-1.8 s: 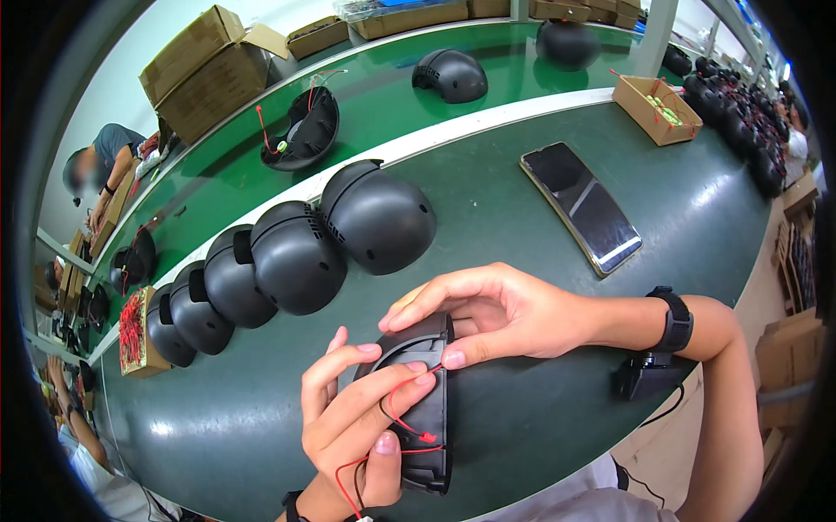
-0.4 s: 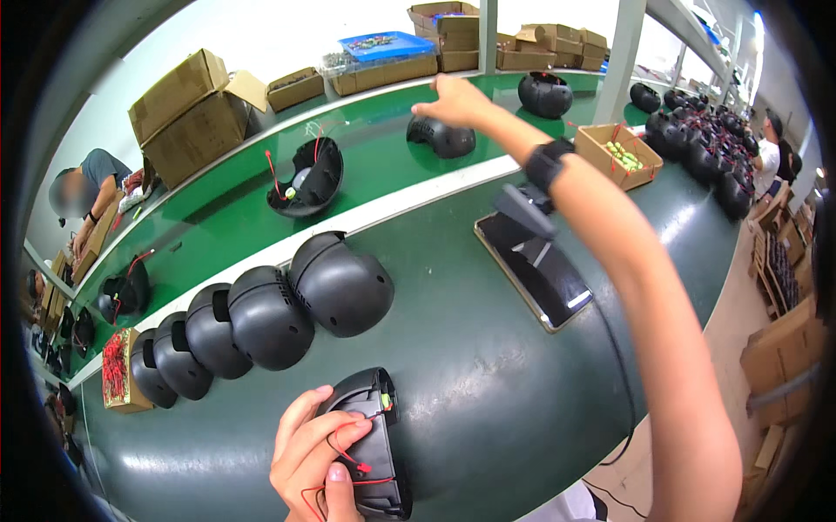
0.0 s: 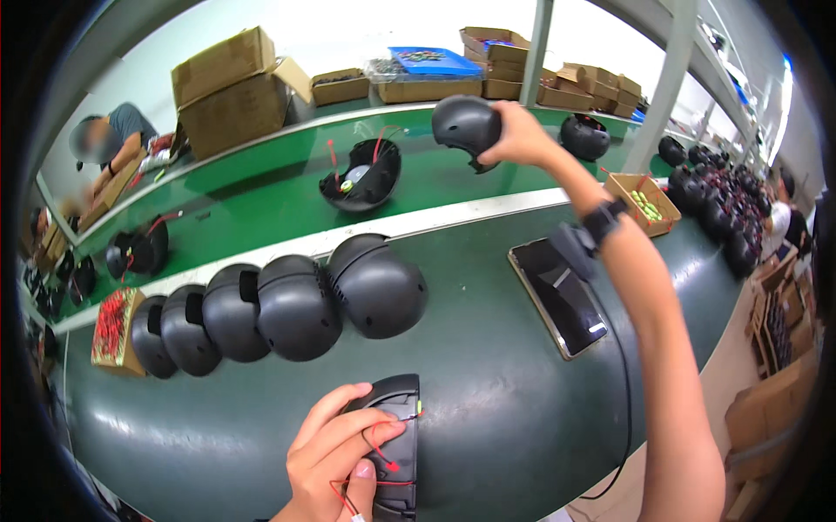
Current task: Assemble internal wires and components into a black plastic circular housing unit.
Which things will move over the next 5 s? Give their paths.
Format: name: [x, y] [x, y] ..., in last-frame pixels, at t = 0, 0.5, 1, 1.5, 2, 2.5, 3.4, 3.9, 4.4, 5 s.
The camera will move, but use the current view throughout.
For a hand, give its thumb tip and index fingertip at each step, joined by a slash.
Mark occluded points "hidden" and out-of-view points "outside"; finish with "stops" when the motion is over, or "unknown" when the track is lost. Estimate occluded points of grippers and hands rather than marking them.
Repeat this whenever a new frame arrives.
black half housing with red wires: [389, 444] [387, 436] [406, 439] [409, 439] [412, 445] [368, 437] [426, 427] [441, 420] [456, 349] [340, 158]
plain black half housing: [466, 128] [479, 420] [483, 447] [487, 452] [487, 455] [457, 445] [485, 456] [493, 453] [558, 362] [372, 162]
left hand: [374, 454]/[401, 426] [388, 456]/[413, 421] [405, 464]/[422, 426] [399, 470]/[424, 433] [403, 481]/[428, 442] [415, 461]/[359, 393] outside/[425, 381] outside/[427, 384] [448, 507]/[367, 406] [446, 494]/[432, 450]
right hand: [491, 164]/[499, 126] [511, 457]/[485, 433] [504, 485]/[460, 370] [505, 492]/[450, 367] [503, 501]/[447, 368] [495, 488]/[462, 343] [523, 372]/[433, 352] [498, 387]/[433, 369] [577, 377]/[467, 244] [337, 171]/[383, 132]

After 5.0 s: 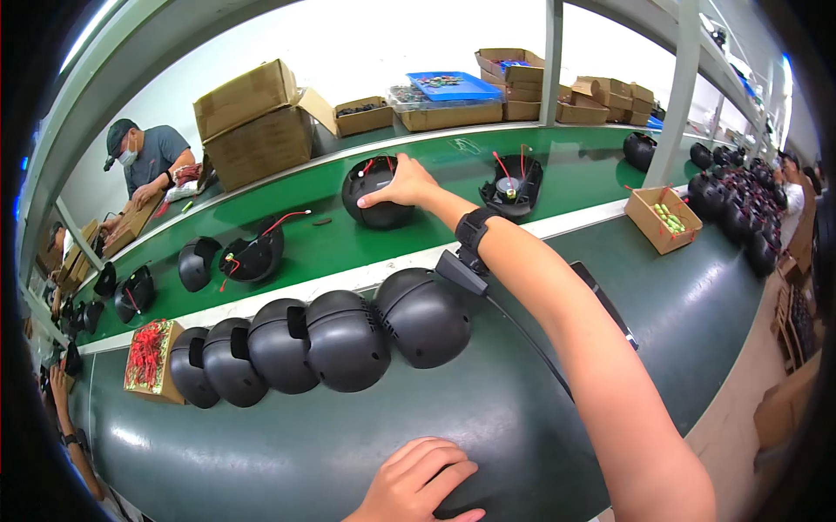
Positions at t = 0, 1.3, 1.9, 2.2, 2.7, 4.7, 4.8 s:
black half housing with red wires: [364, 193] [387, 220] stops
plain black half housing: [397, 197] [428, 219] stops
black half housing with red wires: [512, 188] [457, 314] [435, 495] [431, 476] [423, 469] [459, 474] [459, 475]
left hand: [488, 512]/[475, 472] [462, 469]/[368, 399] [429, 455]/[424, 433] [446, 482]/[437, 445] [456, 492]/[455, 463] [438, 488]/[451, 454] [436, 487]/[451, 453]
right hand: [363, 206]/[404, 165] [519, 294]/[499, 276] [502, 511]/[489, 496] [483, 502]/[496, 499] [488, 479]/[483, 478] [449, 363]/[437, 299] [438, 336]/[434, 275]

